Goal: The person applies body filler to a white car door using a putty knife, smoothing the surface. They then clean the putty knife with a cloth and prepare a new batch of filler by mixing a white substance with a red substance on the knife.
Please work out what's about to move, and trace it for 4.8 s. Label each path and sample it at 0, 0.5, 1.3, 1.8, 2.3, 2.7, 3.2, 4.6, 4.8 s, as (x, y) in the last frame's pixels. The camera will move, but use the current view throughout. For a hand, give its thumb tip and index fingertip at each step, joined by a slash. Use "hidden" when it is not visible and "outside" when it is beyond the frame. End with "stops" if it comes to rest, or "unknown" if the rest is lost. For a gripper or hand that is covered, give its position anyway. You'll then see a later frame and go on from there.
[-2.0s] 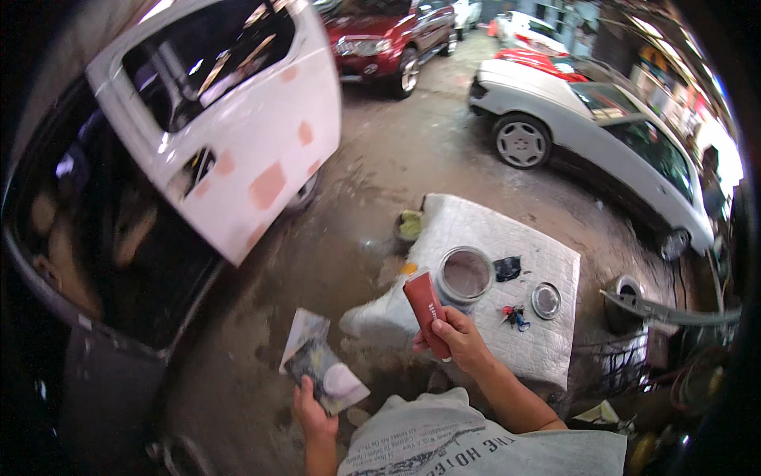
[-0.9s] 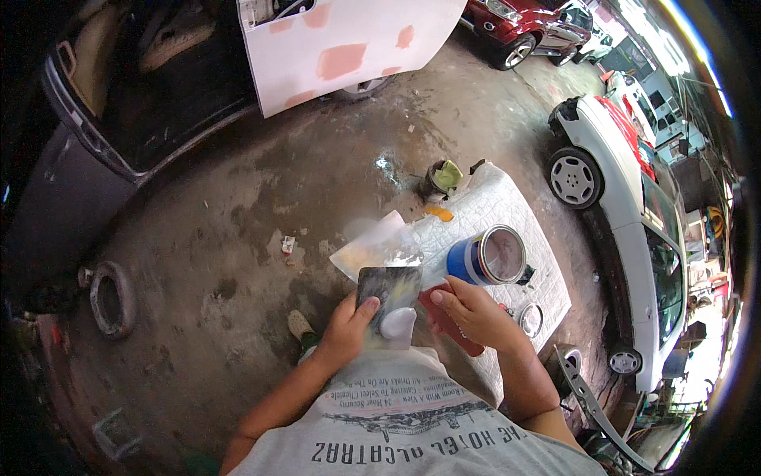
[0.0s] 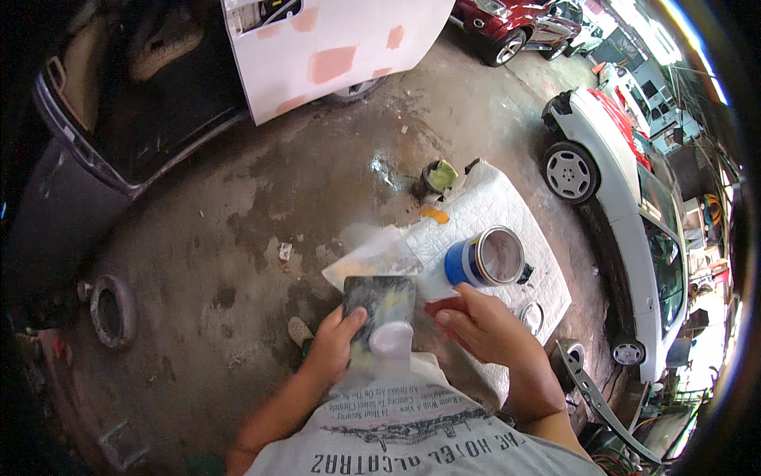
red hardener tube: (449, 311) (494, 319) (392, 290) (399, 308) (402, 309) (400, 303) (453, 304) (509, 356) (509, 356)
dark stained metal putty blade: (378, 319) (324, 368) (346, 308) (358, 319) (361, 317) (361, 316) (367, 304) (456, 301) (478, 309)
pale plastic spreader: (372, 257) (270, 280) (321, 245) (333, 255) (339, 254) (336, 248) (365, 239) (476, 247) (490, 259)
left hand: (359, 306)/(373, 305) (289, 399)/(298, 357) (327, 305)/(340, 299) (339, 315)/(355, 306) (341, 313)/(358, 307) (341, 311)/(356, 302) (347, 292)/(363, 284) (455, 288)/(452, 277) (475, 299)/(472, 286)
right hand: (441, 314)/(438, 308) (487, 297)/(480, 295) (389, 301)/(392, 296) (401, 315)/(415, 311) (406, 318)/(419, 308) (403, 312)/(416, 303) (442, 322)/(442, 296) (497, 364)/(480, 364) (513, 320)/(492, 323)

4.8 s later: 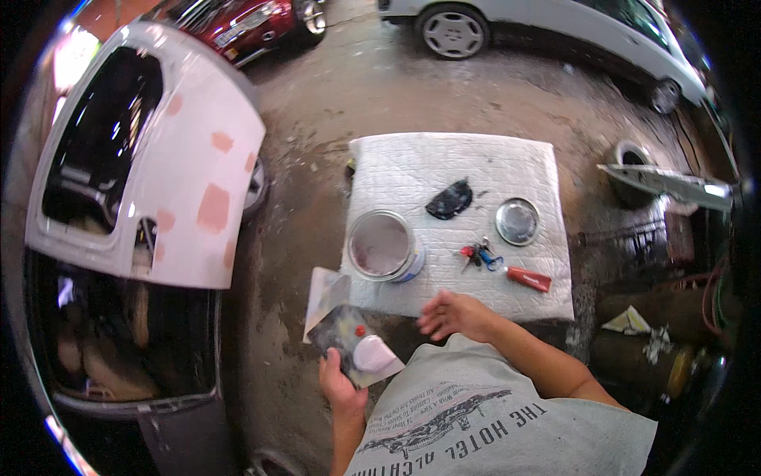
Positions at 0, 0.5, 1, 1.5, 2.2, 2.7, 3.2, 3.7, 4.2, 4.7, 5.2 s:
dark stained metal putty blade: (354, 345) (326, 380) (254, 413) (229, 414) (252, 426) (244, 435) (220, 424) (244, 432) (246, 438) (226, 430) (235, 436)
pale plastic spreader: (326, 299) (292, 325) (243, 383) (264, 426) (262, 399) (233, 419) (262, 437) (243, 409) (231, 421) (239, 452) (237, 426)
left hand: (328, 351)/(336, 331) (302, 390)/(311, 373) (246, 418)/(252, 406) (226, 421)/(231, 412) (244, 430)/(246, 420) (236, 436)/(241, 426) (222, 433)/(223, 423) (236, 437)/(237, 426) (234, 438)/(238, 426) (221, 435)/(222, 424) (230, 440)/(229, 429)
right hand: (443, 289)/(425, 311) (302, 309)/(293, 316) (265, 392)/(240, 392) (282, 439)/(267, 439) (280, 409)/(261, 408) (255, 431)/(236, 430) (280, 446)/(264, 448) (265, 419)/(242, 419) (255, 435)/(238, 434) (258, 463)/(235, 460) (256, 435)/(240, 439)

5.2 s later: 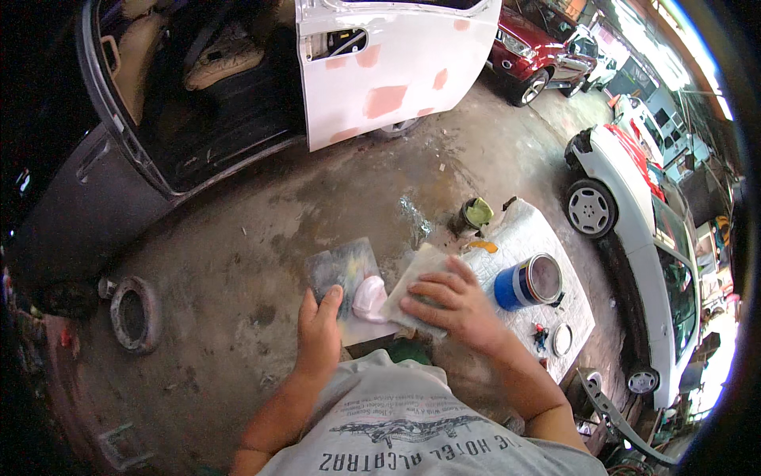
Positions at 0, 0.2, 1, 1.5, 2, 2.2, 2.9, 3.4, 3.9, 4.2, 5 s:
dark stained metal putty blade: (351, 290) (346, 284) (349, 284) (351, 289) (353, 268) (341, 247) (345, 288) (353, 265) (351, 283) (348, 287) (350, 258)
pale plastic spreader: (421, 289) (407, 295) (394, 316) (425, 279) (391, 315) (397, 319) (424, 275) (389, 309) (399, 304) (405, 297) (385, 326)
left hand: (338, 288)/(339, 272) (338, 286)/(345, 278) (337, 281)/(343, 268) (333, 286)/(338, 275) (345, 276)/(346, 266) (333, 266)/(333, 253) (326, 282)/(334, 274) (346, 275)/(345, 261) (336, 277)/(341, 266) (333, 285)/(333, 271) (341, 271)/(338, 260)
right hand: (431, 317)/(403, 305) (425, 327)/(395, 312) (398, 346)/(375, 333) (430, 315)/(402, 302) (402, 349)/(375, 339) (414, 348)/(389, 333) (430, 309)/(402, 292) (402, 346)/(372, 334) (402, 328)/(387, 309) (418, 329)/(392, 319) (405, 354)/(382, 344)

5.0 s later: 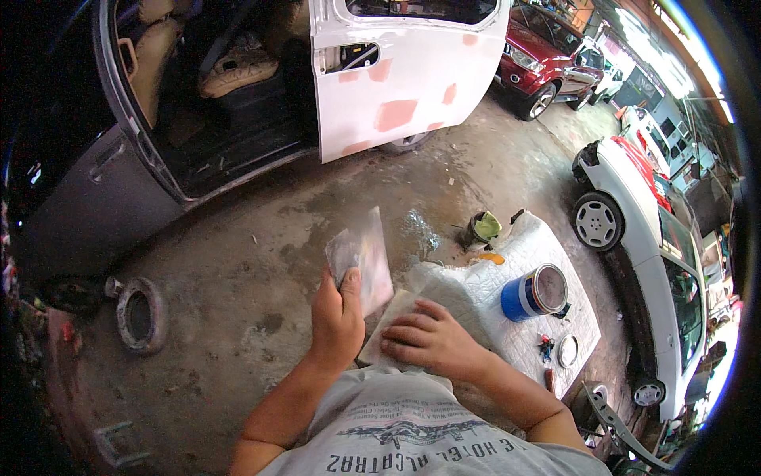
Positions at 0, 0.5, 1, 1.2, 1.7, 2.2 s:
dark stained metal putty blade: (360, 262) (364, 296) (361, 292) (367, 278) (354, 282) (357, 299)
pale plastic spreader: (392, 330) (437, 283) (427, 288) (401, 303) (398, 326) (431, 288)
left hand: (352, 274)/(348, 264) (342, 290)/(344, 279) (349, 285)/(354, 280) (359, 284)/(361, 279) (341, 282)/(347, 272) (340, 295)/(346, 286)
right hand: (411, 357)/(389, 347) (443, 309)/(428, 285) (439, 321)/(413, 304) (414, 334)/(388, 317) (398, 359)/(379, 341) (440, 319)/(415, 304)

